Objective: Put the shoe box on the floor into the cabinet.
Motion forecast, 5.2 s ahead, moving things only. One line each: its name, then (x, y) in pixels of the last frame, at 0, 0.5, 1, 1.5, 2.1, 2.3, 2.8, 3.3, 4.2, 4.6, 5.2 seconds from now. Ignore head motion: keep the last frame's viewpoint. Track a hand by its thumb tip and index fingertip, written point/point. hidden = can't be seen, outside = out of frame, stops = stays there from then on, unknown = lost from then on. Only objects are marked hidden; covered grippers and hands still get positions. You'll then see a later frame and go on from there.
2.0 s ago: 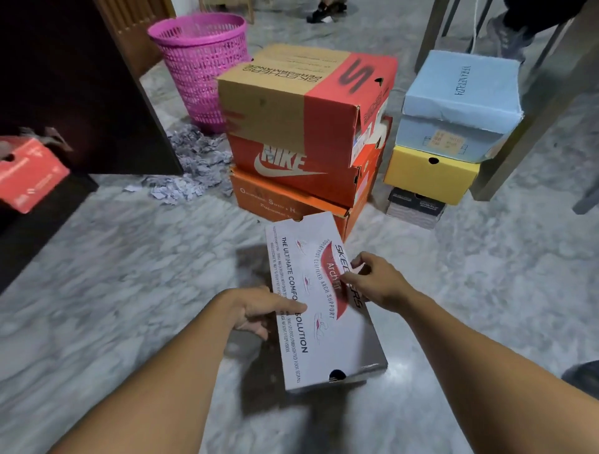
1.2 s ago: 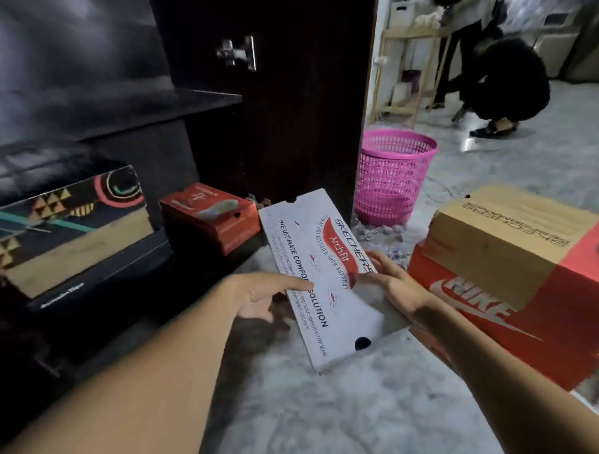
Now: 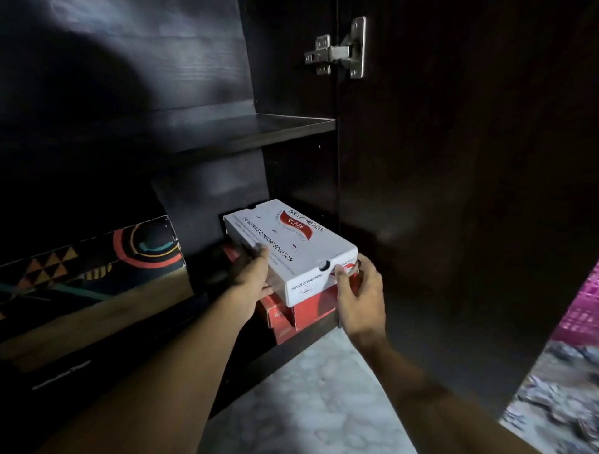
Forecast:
white and red Skechers Arch Fit shoe box: (290, 248) (284, 233) (281, 232) (284, 246) stops
tan and red Skechers Performance shoe box: hidden hidden hidden hidden hidden hidden outside outside outside outside (223, 407)
left hand: (269, 243)/(270, 257) (289, 254)/(268, 248) (290, 260)/(285, 251) (397, 325)/(396, 312) outside outside outside outside outside outside unknown
right hand: (338, 266)/(350, 255) (306, 273)/(321, 248) (318, 272)/(318, 258) (450, 334)/(435, 307) unknown

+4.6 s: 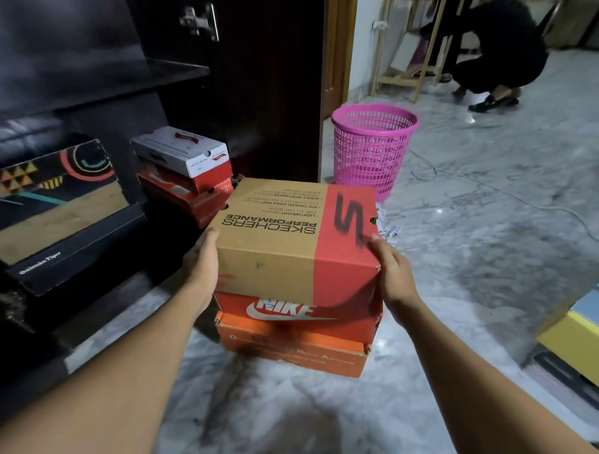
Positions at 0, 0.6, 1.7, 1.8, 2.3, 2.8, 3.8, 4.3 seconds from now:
tan and red Skechers Performance shoe box: (296, 236) (179, 139) (5, 59) outside outside outside outside outside
red Nike shoe box: (295, 314) (295, 314) (295, 314) hidden hidden hidden (294, 273) (288, 266)
left hand: (213, 227)/(220, 238) (29, 103)/(62, 130) outside outside outside outside (253, 252)/(237, 250) (225, 263)/(221, 275)
right hand: (369, 233)/(360, 236) (265, 104)/(244, 113) (90, 26)/(99, 29) (71, 35)/(91, 36) outside outside (327, 252)/(357, 242) (347, 250)/(366, 250)

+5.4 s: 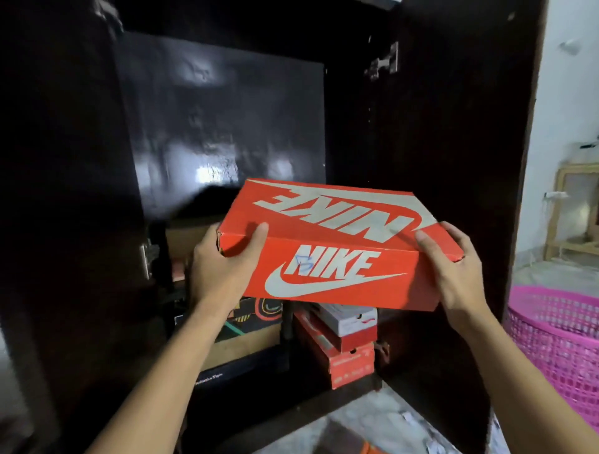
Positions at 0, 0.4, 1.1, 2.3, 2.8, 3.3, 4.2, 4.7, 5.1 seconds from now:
red Nike shoe box: (335, 248) (268, 200) (222, 206) (229, 212) stops
orange Dr. OSHA shoe box: (368, 448) (368, 448) (368, 448) (368, 448) outside outside (367, 399) (342, 205) (272, 124)
left hand: (263, 224)/(247, 233) (217, 178)/(172, 182) (199, 223)/(192, 188) (353, 386)/(356, 381) outside outside (275, 342)/(274, 353) (240, 172)/(241, 189) (191, 89)/(184, 110)
right hand: (418, 234)/(438, 221) (321, 188)/(348, 169) (249, 209)/(269, 176) (387, 414)/(385, 405) outside outside (418, 377)/(449, 350) (396, 215)/(429, 202) (329, 135)/(355, 131)

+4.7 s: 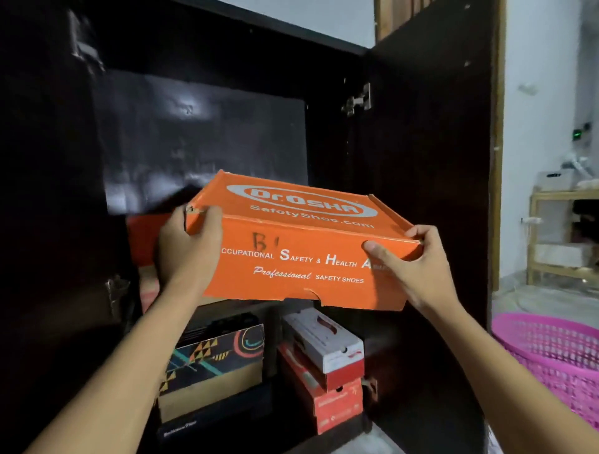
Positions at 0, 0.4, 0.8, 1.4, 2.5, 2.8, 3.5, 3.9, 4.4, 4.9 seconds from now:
orange Dr. OSHA shoe box: (301, 243) (250, 178) (220, 181) (202, 184) hidden hidden hidden hidden hidden hidden
left hand: (210, 206)/(211, 222) (165, 125)/(160, 145) (144, 146)/(128, 148) (157, 176)/(141, 149) (450, 360)/(460, 362) outside unknown
right hand: (369, 247)/(402, 234) (303, 168)/(330, 164) (260, 163)/(282, 154) (232, 183)/(259, 159) (514, 407)/(518, 397) outside unknown

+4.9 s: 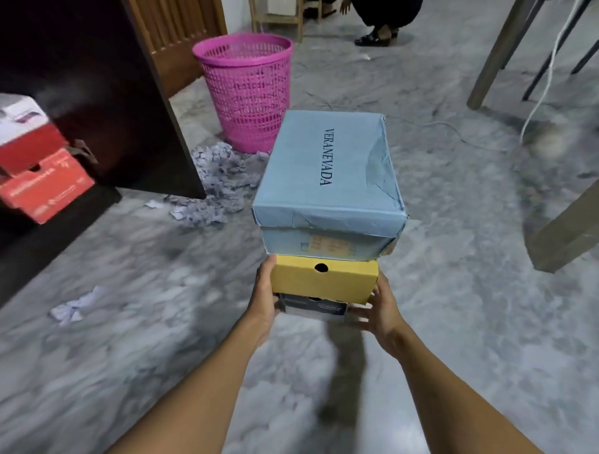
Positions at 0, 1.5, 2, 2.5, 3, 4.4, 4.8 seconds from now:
light blue Veranevada shoe box: (330, 180) (168, 120) outside outside outside outside outside
yellow Lace Lynelle shoe box: (324, 278) (260, 242) (260, 242) (260, 242) (260, 242) (260, 242) (234, 202)
black Skechers GoWalk shoe box: (314, 307) (281, 307) stops
left hand: (272, 256)/(286, 264) (53, 144)/(84, 141) unknown
right hand: (377, 264)/(352, 273) (238, 91)/(210, 90) outside outside outside (253, 201)/(274, 176) (282, 215)/(311, 195)

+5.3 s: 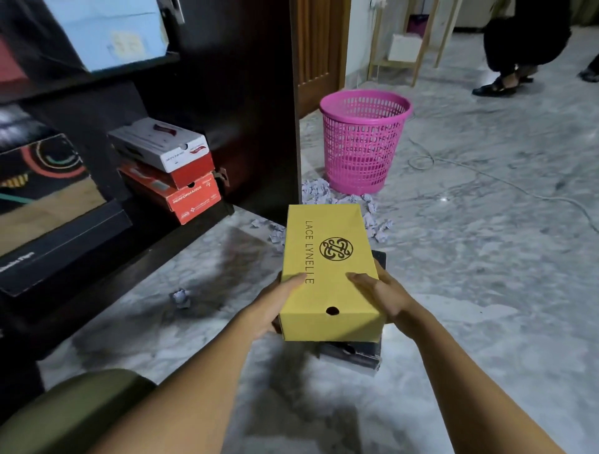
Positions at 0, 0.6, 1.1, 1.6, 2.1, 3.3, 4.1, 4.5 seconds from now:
yellow Lace Lynelle shoe box: (329, 270) (67, 90) outside outside outside hidden hidden hidden
black Skechers GoWalk shoe box: (354, 352) (354, 352) (354, 352) (354, 352) (354, 352) (354, 352) (342, 322) (304, 277)
left hand: (307, 271)/(308, 278) (125, 138)/(150, 153) outside outside outside (293, 177)/(290, 173) (329, 325)/(328, 339) (297, 292)/(286, 301)
right hand: (350, 274)/(352, 260) (215, 144)/(223, 114) outside outside outside (327, 193)/(327, 191) (361, 331)/(358, 330) (322, 292)/(318, 273)

